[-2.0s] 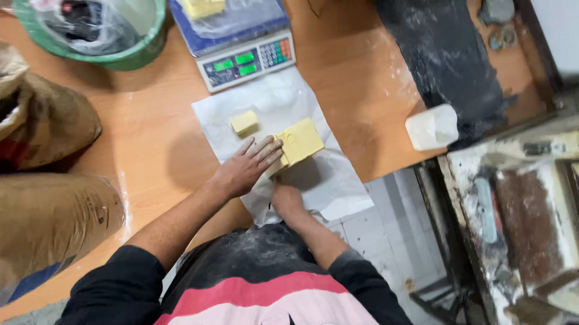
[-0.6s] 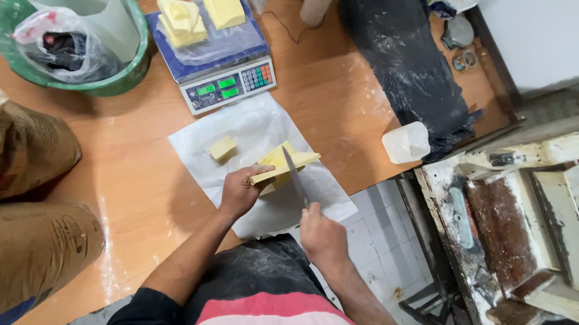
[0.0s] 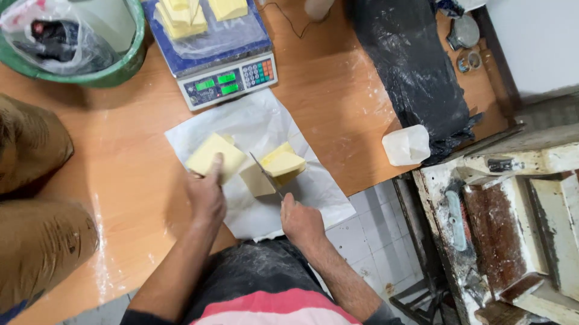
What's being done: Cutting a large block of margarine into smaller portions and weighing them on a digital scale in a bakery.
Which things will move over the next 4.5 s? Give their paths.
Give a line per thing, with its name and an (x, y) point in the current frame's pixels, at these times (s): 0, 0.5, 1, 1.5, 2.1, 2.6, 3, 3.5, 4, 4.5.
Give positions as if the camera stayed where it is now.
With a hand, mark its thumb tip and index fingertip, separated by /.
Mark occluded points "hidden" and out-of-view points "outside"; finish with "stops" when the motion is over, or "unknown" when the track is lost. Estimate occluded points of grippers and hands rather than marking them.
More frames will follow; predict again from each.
kitchen knife: (269, 178) (276, 188) (294, 156) (304, 144) (301, 165) (310, 195) (330, 193) (333, 163) (330, 157) (328, 153)
large margarine block: (270, 172) (270, 172) (270, 172) (270, 172) (270, 172) (283, 162) (288, 159) stops
flat margarine slice: (215, 158) (285, 154) outside outside stops
flat margarine slice: (286, 163) (289, 160) outside outside (223, 0) stops
small margarine chunk: (222, 144) (222, 144) (222, 144) (222, 144) (222, 144) (222, 144) (241, 136) (230, 12) outside outside
left hand: (218, 156)/(216, 146) (278, 169)/(284, 148) outside outside (262, 195)/(245, 169) (285, 188)/(261, 155) (240, 146)/(232, 133) (233, 27)/(223, 1) (227, 1)/outside outside
right hand: (282, 207)/(290, 209) (282, 202)/(289, 204) (302, 177)/(307, 178) (309, 161)/(314, 163) (307, 187)/(311, 191) (313, 220)/(315, 222) (333, 215)/(335, 218) (335, 183)/(339, 187) (332, 176)/(336, 181) (331, 172)/(334, 176)

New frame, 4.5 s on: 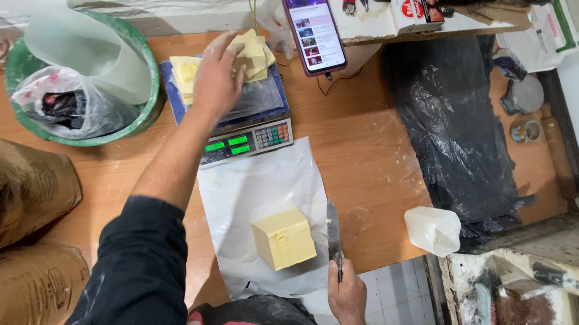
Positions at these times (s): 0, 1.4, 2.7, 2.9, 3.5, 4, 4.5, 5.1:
kitchen knife: (334, 238) (334, 266) (299, 265) (295, 260) (301, 250) (314, 238) (306, 257) (319, 265)
small margarine chunk: (249, 58) (246, 58) (286, 251) (283, 254) (264, 200) (247, 42) (242, 46) (242, 46)
small margarine offcut: hidden hidden hidden hidden (316, 224) (316, 224) (293, 236) (258, 190)
left hand: (242, 68)/(240, 45) (246, 178)/(240, 159) (279, 265)/(280, 235) (279, 268)/(279, 238) (261, 208)/(254, 189) (256, 61)/(235, 30) (283, 244)/(301, 233) (251, 203)/(262, 188)
right hand: (332, 264)/(337, 268) (331, 296)/(336, 295) (297, 305)/(305, 302) (293, 299)/(302, 298) (297, 285)/(306, 281) (310, 268)/(316, 269) (309, 278)/(303, 283) (321, 287)/(316, 285)

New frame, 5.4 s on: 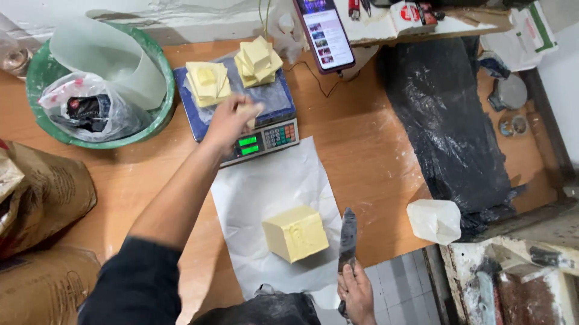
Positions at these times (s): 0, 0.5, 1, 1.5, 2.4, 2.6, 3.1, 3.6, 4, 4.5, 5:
kitchen knife: (347, 246) (339, 248) (311, 250) (304, 254) (304, 258) (303, 256) (307, 251) (305, 251) (308, 254) stops
small margarine chunk: (256, 51) (260, 56) (298, 237) (296, 242) (294, 237) (282, 225) (259, 78) (256, 59) stops
small margarine offcut: (251, 115) (267, 179) (283, 244) (282, 247) (285, 242) (272, 229) (254, 87) (267, 182) (272, 233) (262, 117) (259, 53)
left hand: (259, 108)/(251, 105) (262, 84)/(257, 52) (297, 252)/(292, 224) (292, 255)/(290, 226) (293, 254)/(288, 223) (290, 242)/(284, 217) (272, 87)/(252, 69) (280, 190)/(273, 185) (278, 246)/(280, 220) (261, 128)/(258, 110) (264, 70)/(251, 34)
right hand: (347, 268)/(342, 270) (340, 270)/(335, 274) (313, 288)/(320, 281) (306, 290)/(313, 286) (307, 287)/(314, 283) (308, 290)/(316, 285) (317, 286)/(323, 279) (314, 284)/(320, 278) (318, 287)/(326, 286) stops

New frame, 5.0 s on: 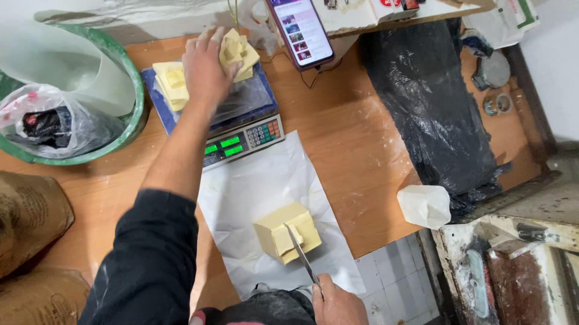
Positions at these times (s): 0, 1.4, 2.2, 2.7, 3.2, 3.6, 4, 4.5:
kitchen knife: (302, 255) (321, 300) (292, 299) (299, 287) (339, 264) (337, 216) (334, 204) (335, 204)
small rectangular margarine piece: (282, 239) (240, 229) (261, 280) (248, 288) (227, 134) (223, 95) (220, 61) (203, 70)
thin margarine strip: (297, 235) (316, 262) (284, 268) (271, 286) (244, 124) (236, 47) (236, 52) (231, 50)
left hand: (240, 64)/(221, 25) (247, 248)/(249, 232) (275, 300)/(280, 283) (260, 300)/(268, 291) (243, 138)/(237, 128) (233, 55)/(227, 45) (231, 65)/(226, 54) (226, 63)/(206, 56)
right hand: (315, 289)/(321, 281) outside/(336, 319) (305, 309)/outside (312, 299)/(302, 305) (348, 278)/(341, 290) (348, 227)/(345, 242) (346, 214)/(341, 229) (346, 216)/(340, 228)

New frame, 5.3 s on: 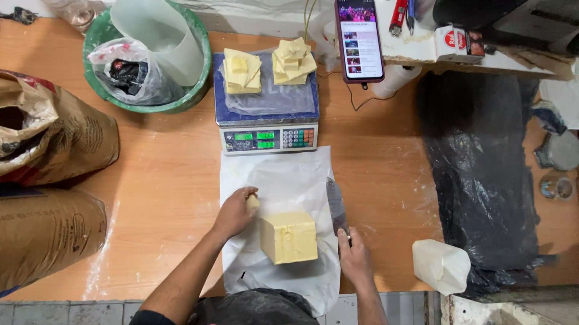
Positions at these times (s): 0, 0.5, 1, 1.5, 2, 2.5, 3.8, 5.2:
kitchen knife: (337, 211) (321, 196) (317, 192) (317, 192) (317, 192) (317, 192) hidden (315, 198)
thin margarine strip: (292, 54) (292, 54) (292, 54) (297, 58) (296, 67) (277, 57) (293, 53) (293, 53)
left hand: (254, 208)/(255, 190) (251, 215)/(255, 197) (270, 158)/(269, 145) (295, 64)/(293, 51) (292, 68)/(292, 56) (279, 60)/(276, 47) (246, 186)/(251, 180) (246, 208)/(258, 186)
right hand: (341, 231)/(341, 233) (333, 219)/(335, 204) (323, 175)/(326, 165) (301, 64)/(303, 47) (299, 73)/(300, 60) (308, 87)/(310, 78) (288, 181)/(286, 170) (328, 221)/(335, 213)

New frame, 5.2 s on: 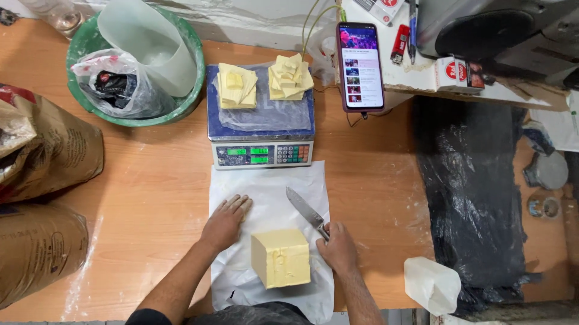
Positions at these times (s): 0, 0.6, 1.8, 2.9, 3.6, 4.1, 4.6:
kitchen knife: (308, 214) (345, 243) (285, 286) (295, 284) (279, 276) (275, 282) (273, 276)
small rectangular margarine piece: hidden (227, 212) (197, 290) (211, 277) (240, 201) (230, 216) (230, 216)
left hand: (236, 224)/(250, 201) (234, 218)/(228, 195) (208, 292)/(212, 263) (214, 280)/(220, 254) (234, 213)/(243, 191) (248, 249)/(277, 240) (242, 241)/(275, 244)
right hand: (321, 238)/(328, 230) (340, 268)/(345, 266) outside/(283, 315) outside/(293, 316) (273, 320)/(284, 306) (268, 322)/(280, 310) (265, 314)/(275, 310)

